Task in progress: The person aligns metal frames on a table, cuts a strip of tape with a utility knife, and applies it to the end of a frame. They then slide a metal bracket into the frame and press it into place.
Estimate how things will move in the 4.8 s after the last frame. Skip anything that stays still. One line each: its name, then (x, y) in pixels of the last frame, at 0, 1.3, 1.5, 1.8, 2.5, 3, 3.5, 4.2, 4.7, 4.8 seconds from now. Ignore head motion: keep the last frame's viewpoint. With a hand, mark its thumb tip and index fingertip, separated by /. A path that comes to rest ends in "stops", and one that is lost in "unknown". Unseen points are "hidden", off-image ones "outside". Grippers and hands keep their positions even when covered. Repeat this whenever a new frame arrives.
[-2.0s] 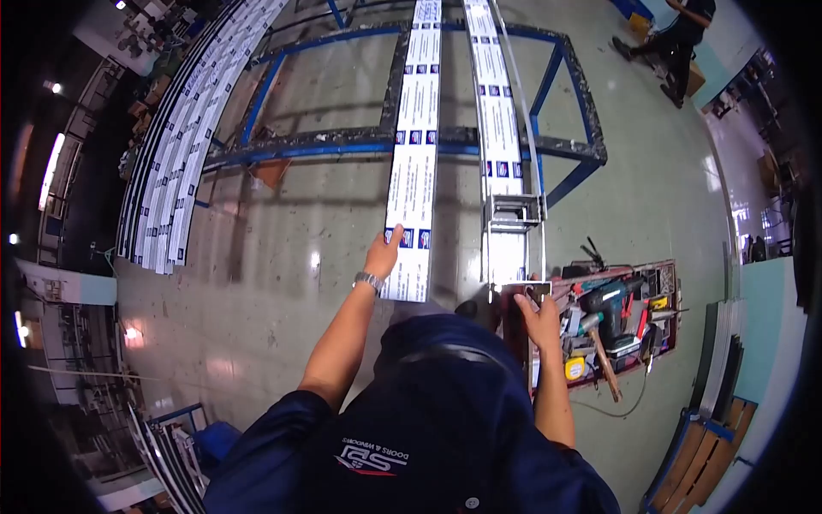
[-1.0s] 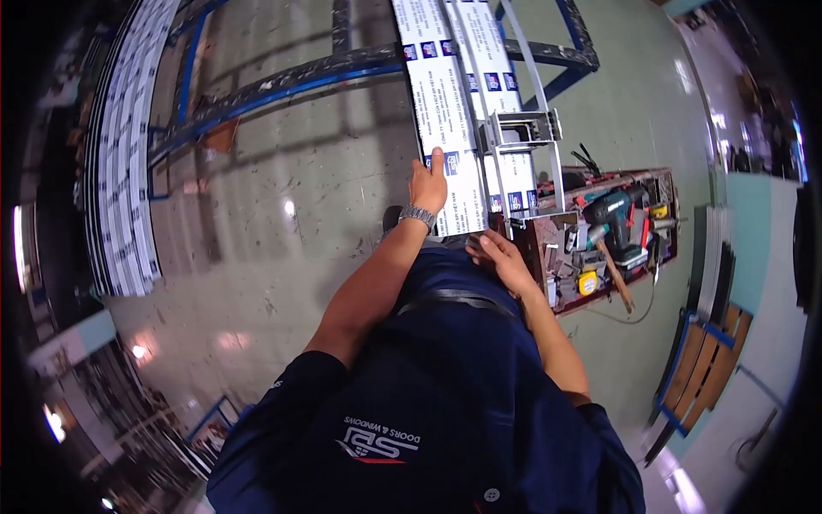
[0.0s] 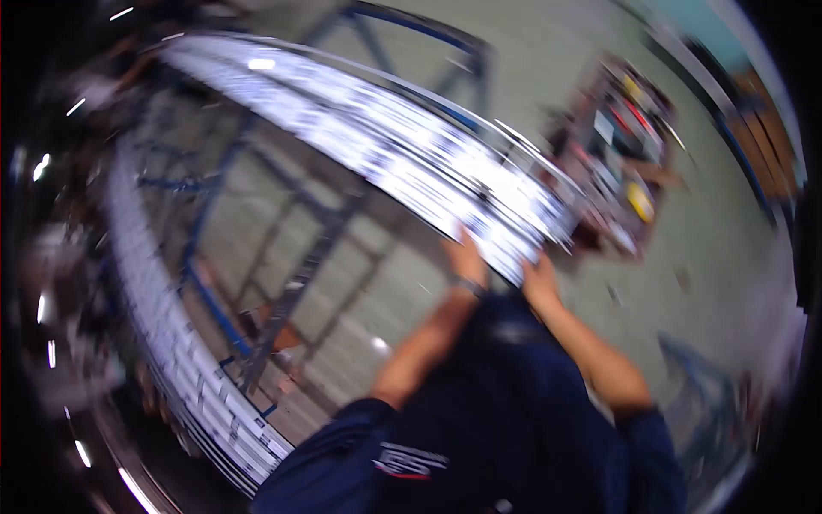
red plastic blade case: (638, 118) (638, 118) (638, 118) (638, 118) (638, 118) (638, 118) (634, 116) (651, 253) (629, 301) (617, 307)
small red case cap: hidden hidden hidden hidden hidden hidden hidden hidden (652, 284) (638, 297)
left hand: (460, 225)/(453, 228) (452, 213)/(448, 232) (465, 213)/(451, 229) (464, 218)/(459, 223) (439, 234)/(439, 244) (428, 243)/(428, 249) (439, 236)/(442, 242) (640, 269)/(640, 246) (632, 307)/(632, 315) (615, 315)/(613, 323)
right hand: (523, 261)/(528, 249) (519, 250)/(528, 235) (521, 250)/(526, 237) (561, 265)/(561, 265) (585, 173)/(585, 167) (594, 153)/(592, 152) (644, 122)/(644, 123) (666, 247)/(659, 242) (647, 279)/(643, 297) (672, 268)/(665, 279)

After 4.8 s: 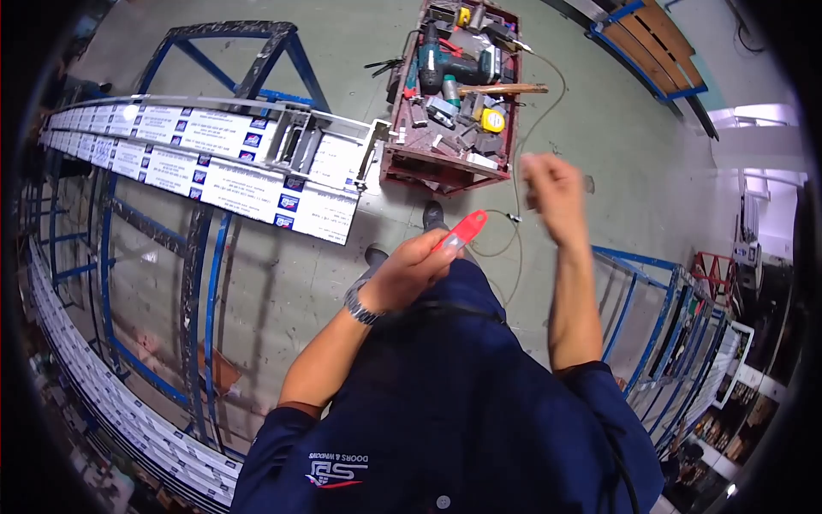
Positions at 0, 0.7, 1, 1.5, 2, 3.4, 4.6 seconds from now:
red plastic blade case: (457, 238) (416, 241) (443, 222) (441, 250) (441, 235) (451, 177) (471, 184)
small red case cap: (478, 218) (517, 196) (472, 185) (486, 176) (474, 165) (501, 162) (519, 149)
utility knife blade: hidden hidden hidden (463, 214) (454, 203) (514, 223) (538, 201)
left hand: (451, 248)/(457, 256) (420, 259)/(423, 238) (451, 223)/(447, 196) (463, 243)/(458, 214) (452, 235)/(451, 205) (461, 176)/(459, 162) (476, 180)/(479, 172)
right hand: (511, 172)/(510, 187) (510, 200)/(495, 195) (465, 205)/(455, 203) (470, 200)/(469, 200) (462, 192)/(463, 198) (507, 173)/(507, 181) (515, 178)/(515, 175)

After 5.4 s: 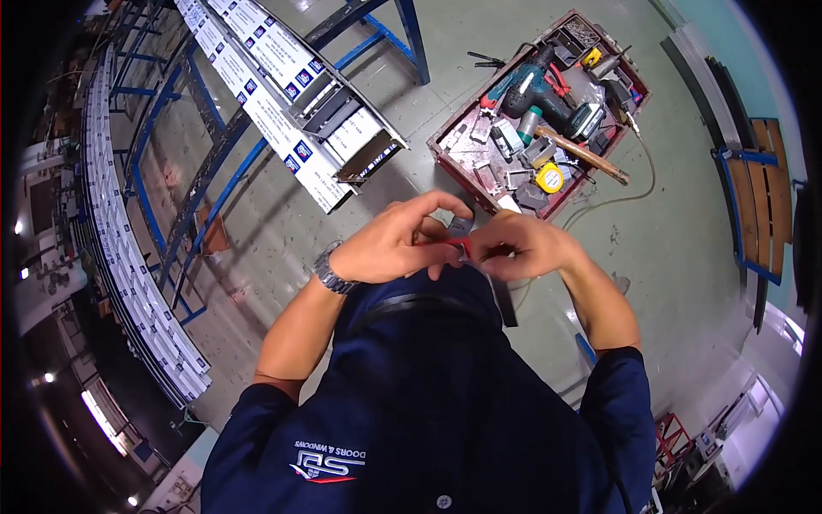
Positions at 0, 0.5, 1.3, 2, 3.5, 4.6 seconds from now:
red plastic blade case: (455, 248) (461, 174) (467, 137) stops
small red case cap: (475, 247) (465, 160) (453, 137) hidden hidden hidden
utility knife blade: (505, 298) (556, 198) (463, 249) (389, 251) (295, 217) (302, 219)
left hand: (453, 252)/(474, 227) (467, 181)/(465, 174) (453, 247)/(444, 246) (280, 170)/(284, 155) (286, 171)/(286, 169) (288, 171)/(291, 169)
right hand: (488, 272)/(488, 268) (580, 189)/(575, 194) (474, 252)/(474, 240) (385, 260)/(387, 262) (283, 223)/(291, 224) (288, 226)/(297, 226)

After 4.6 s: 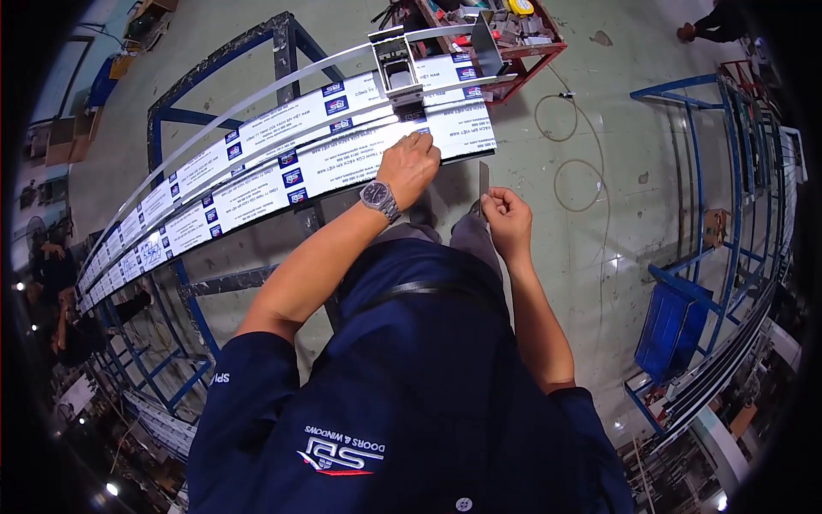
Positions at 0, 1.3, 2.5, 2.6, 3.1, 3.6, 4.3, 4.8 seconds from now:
utility knife blade: (484, 179) (546, 252) (538, 257) (535, 256) (493, 181) (444, 157) (445, 149) (438, 138)
left hand: (429, 162)/(428, 158) (420, 145)/(417, 139) (434, 160)/(429, 153) (430, 162)/(429, 158) (430, 161)/(426, 157) (428, 159)/(426, 154) (428, 155)/(423, 153) (424, 152)/(418, 149)
right hand: (484, 197)/(486, 193) (543, 253)/(541, 256) (536, 258)/(535, 259) (533, 259)/(531, 261) (494, 200)/(498, 193) (445, 176)/(451, 167) (446, 169)/(452, 164) (441, 157)/(446, 156)

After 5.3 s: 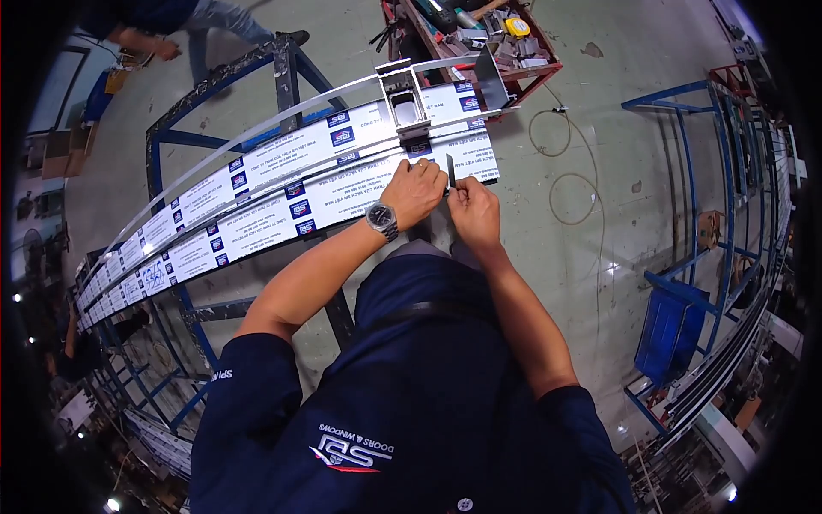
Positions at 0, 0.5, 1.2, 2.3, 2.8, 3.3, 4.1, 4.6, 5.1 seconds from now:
long metal jig frame with end brackets: (402, 98) (402, 98) (402, 98) (402, 98) (402, 98) (402, 98) (389, 132) (405, 259) (409, 273)
utility knife blade: (451, 172) (442, 164) (442, 165) (439, 159) (438, 154) (457, 165) hidden hidden (532, 221)
flap of black-backed protective film: hidden hidden hidden (431, 173) (426, 170) (408, 177) hidden hidden (405, 179)
left hand: (434, 188)/(432, 182) (428, 184)/(426, 181) (429, 179)/(426, 175) (428, 168)/(418, 169) (424, 164)/(414, 165) (406, 181)/(399, 183) (367, 197)/(350, 201) (383, 310)/(375, 311) (386, 300)/(377, 304)
right hand: (454, 191)/(458, 188) (445, 185)/(451, 184) (445, 183)/(450, 182) (445, 174)/(450, 174) (444, 169)/(450, 170) (462, 182)/(464, 183) (529, 75)/(516, 77) (501, 221)/(494, 219) (529, 228)/(531, 233)

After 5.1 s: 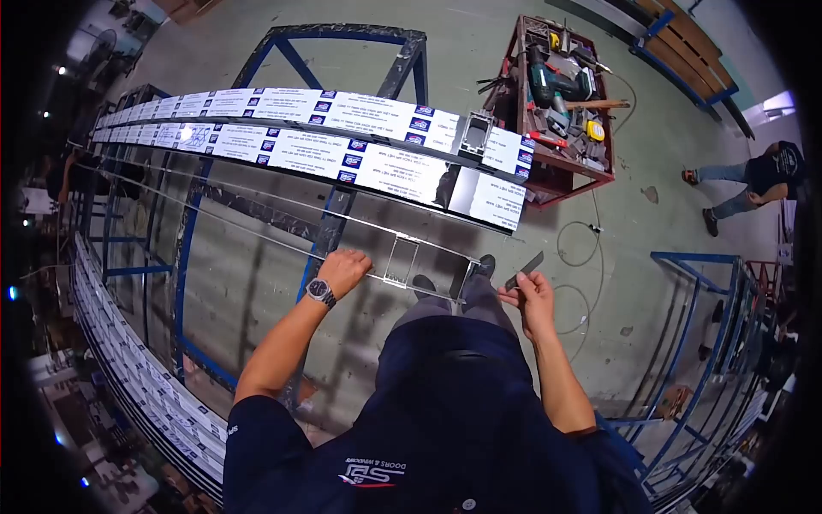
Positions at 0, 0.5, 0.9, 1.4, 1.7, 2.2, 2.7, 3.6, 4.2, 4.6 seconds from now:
utility knife blade: (527, 269) (475, 252) (467, 256) (466, 252) (476, 291) (432, 232) (428, 220) (435, 206) (443, 188) (436, 189)
flap of black-backed protective film: (446, 186) (446, 186) (446, 186) (448, 187) (451, 185) (444, 187) (433, 179) (426, 175) stops
left hand: (371, 268)/(362, 267) (472, 255)/(485, 233) (448, 244)/(458, 236) (456, 185)/(436, 186) (457, 181)/(437, 187) (446, 178)/(432, 184) (431, 174)/(414, 181) (424, 167)/(404, 174) (418, 165)/(398, 169) (420, 161)/(397, 167)
right hand: (521, 273)/(520, 279) (493, 267)/(496, 261) (483, 272)/(479, 278) (470, 267)/(470, 268) (470, 306)/(468, 306) (431, 248)/(431, 250) (426, 231)/(427, 233) (433, 208)/(431, 212) (445, 197)/(443, 201) (434, 199)/(434, 204)

